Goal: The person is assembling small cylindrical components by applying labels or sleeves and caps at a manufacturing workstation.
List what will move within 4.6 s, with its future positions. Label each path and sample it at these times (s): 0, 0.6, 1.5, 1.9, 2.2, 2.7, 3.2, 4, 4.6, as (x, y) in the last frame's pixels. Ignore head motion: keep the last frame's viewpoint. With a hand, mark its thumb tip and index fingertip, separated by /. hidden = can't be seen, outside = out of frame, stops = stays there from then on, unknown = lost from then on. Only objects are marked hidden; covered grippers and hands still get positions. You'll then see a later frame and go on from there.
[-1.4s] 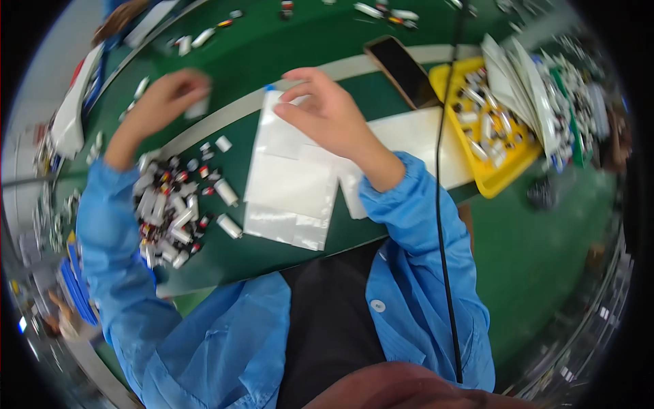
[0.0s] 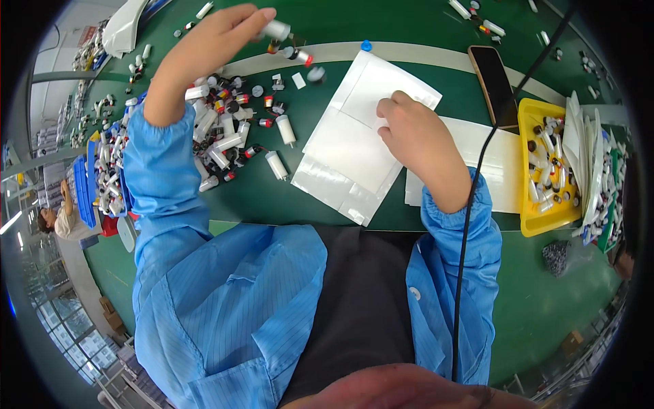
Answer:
white cylinder with wired battery and cap: (274, 29) (281, 8) (386, 20) (351, 1) (337, 3) (382, 24) (391, 19) outside (241, 8)
small white adhesive label: hidden hidden (412, 11) (410, 17) (407, 35) (386, 52) (388, 53) hidden hidden
left hand: (266, 16)/(258, 29) outside/(317, 7) (383, 39)/(405, 43) (377, 46)/(391, 28) (370, 45)/(388, 28) (373, 56)/(398, 39) (384, 57)/(403, 42) outside outside
right hand: (392, 123)/(391, 119) (392, 125)/(398, 117) (387, 63)/(408, 28) (383, 65)/(410, 34) (411, 55)/(419, 46) (403, 54)/(401, 48) (396, 52)/(398, 49) (430, 42)/(435, 40) (388, 132)/(392, 129)

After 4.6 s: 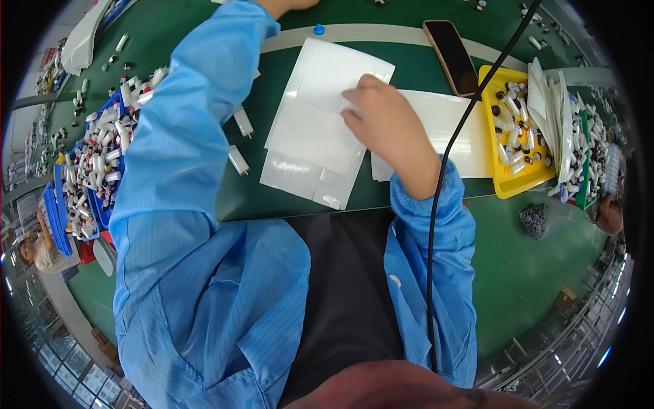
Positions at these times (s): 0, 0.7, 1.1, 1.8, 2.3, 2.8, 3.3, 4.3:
white cylinder with wired battery and cap: outside (157, 58) stops
white cylinder with wired battery and cap: outside outside (281, 4) (315, 3) (307, 19) (314, 26) (316, 28) (329, 46)
small white adhesive label: hidden hidden (337, 3) (395, 2) (381, 2) (357, 32) (353, 35) hidden
left hand: outside outside outside (350, 32)/(357, 8) (349, 23)/(355, 3) (353, 33)/(360, 17) (347, 39)/(359, 22) (359, 55)/(363, 9)
right hand: (353, 112)/(357, 109) (355, 120)/(359, 112) (320, 59)/(344, 19) (358, 42)/(392, 15) (355, 40)/(380, 16) (372, 36)/(374, 28) (364, 36)/(369, 31) (324, 63)/(336, 25)

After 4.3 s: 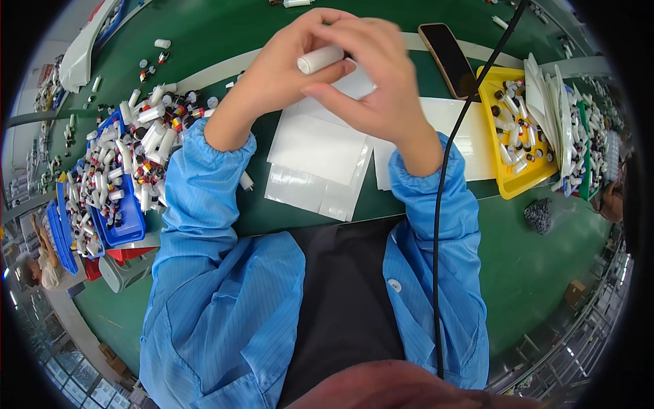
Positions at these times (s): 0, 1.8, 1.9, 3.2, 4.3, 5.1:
white cylinder with wired battery and cap: (321, 59) (174, 33) (175, 32) (146, 55) stops
white cylinder with wired battery and cap: hidden (268, 5) (268, 5) outside (306, 10) (323, 17)
small white adhesive label: hidden hidden hidden (350, 10) (364, 27) (349, 49)
left hand: (352, 64)/(353, 16) (177, 42)/(168, 28) (180, 41)/(172, 25) outside (335, 30)/(341, 4) (339, 51)/(357, 18)
right hand: (318, 77)/(326, 37) (370, 45)/(361, 41) (368, 51)/(360, 47) (329, 56)/(361, 24) (369, 45)/(376, 30) (367, 53)/(357, 47)

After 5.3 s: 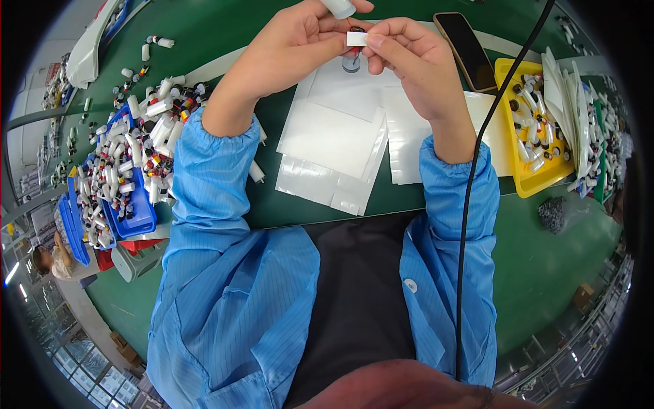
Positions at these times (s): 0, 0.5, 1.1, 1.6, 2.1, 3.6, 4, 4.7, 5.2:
white cylinder with wired battery and cap: (338, 6) (331, 5) (275, 11) (155, 28) stops
white cylinder with wired battery and cap: hidden hidden hidden hidden outside (318, 2) (303, 5) (302, 5) (322, 14)
small white adhesive label: hidden hidden hidden hidden hidden outside (367, 1) outside (356, 37)
left hand: (354, 40)/(370, 9) (351, 38)/(367, 8) (319, 12)/outside (189, 18)/outside outside outside (328, 18)/outside (335, 23)/(344, 7) (345, 39)/(360, 25)
right hand: (377, 41)/(368, 36) (368, 42)/(366, 34) (396, 31)/(374, 27) (385, 126)/(390, 118) (380, 123)/(387, 109) (334, 48)/(363, 11) (339, 45)/(370, 12) (351, 40)/(372, 11) (373, 39)/(364, 35)

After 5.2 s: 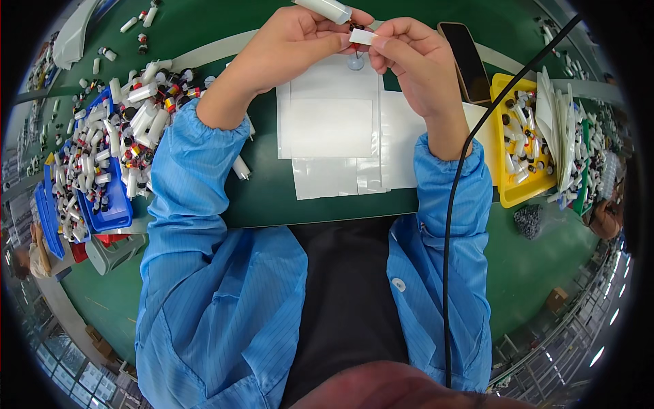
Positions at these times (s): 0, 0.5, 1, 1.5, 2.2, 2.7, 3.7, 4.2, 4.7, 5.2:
white cylinder with wired battery and cap: (325, 8) (329, 11) (315, 18) (301, 9) (300, 11) (317, 28) (138, 20) stops
small white adhesive label: (364, 38) (357, 40) (365, 38) (357, 17) (353, 24) (372, 36) hidden hidden hidden hidden
left hand: (352, 38)/(369, 26) (351, 42)/(366, 23) (353, 33)/(370, 19) (337, 16)/outside (343, 22)/(353, 5) (355, 24)/(367, 11) outside outside outside outside
right hand: (381, 42)/(372, 36) (373, 41)/(368, 36) (380, 33)/(375, 24) (368, 34)/(365, 26) (360, 50)/(367, 48) (388, 33)/(373, 30) (440, 359)/(418, 365) (459, 344)/(434, 336) (474, 167)/(439, 126) (295, 118)/(291, 107)

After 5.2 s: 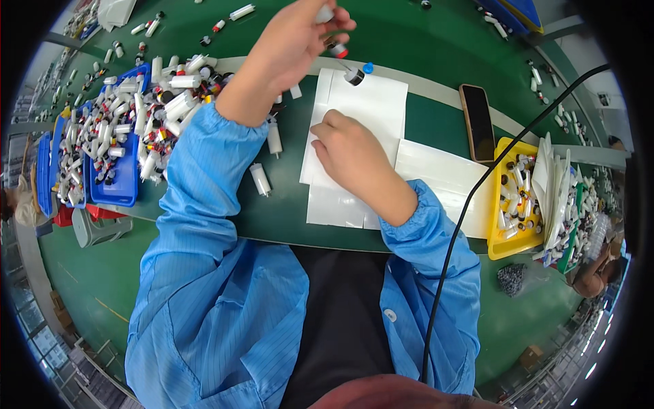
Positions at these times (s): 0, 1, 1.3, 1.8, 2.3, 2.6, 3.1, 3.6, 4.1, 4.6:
white cylinder with wired battery and cap: (324, 14) (341, 55) (345, 57) (344, 50) (354, 52) (345, 47) (300, 15) (322, 19) (342, 32) (373, 28)
small white adhesive label: hidden hidden hidden (403, 80) (386, 80) (379, 77) (349, 25) (375, 36) (409, 66) (417, 54)
left hand: outside/(348, 11) (352, 40)/(350, 66) (355, 41)/(352, 70) (353, 34)/(354, 62) (382, 71)/(363, 69) (379, 70)/(355, 64) (344, 25)/(319, 31) (346, 14)/(358, 27) (350, 24)/(372, 36) (381, 71)/(391, 42)
right hand: (321, 145)/(320, 134) (329, 147)/(324, 135) (320, 172)/(317, 166) (398, 88)/(413, 81) (384, 91)/(397, 83) (392, 84)/(397, 80) (378, 90)/(382, 91) (378, 92)/(392, 65) (389, 85)/(411, 68) (390, 82)/(415, 58)

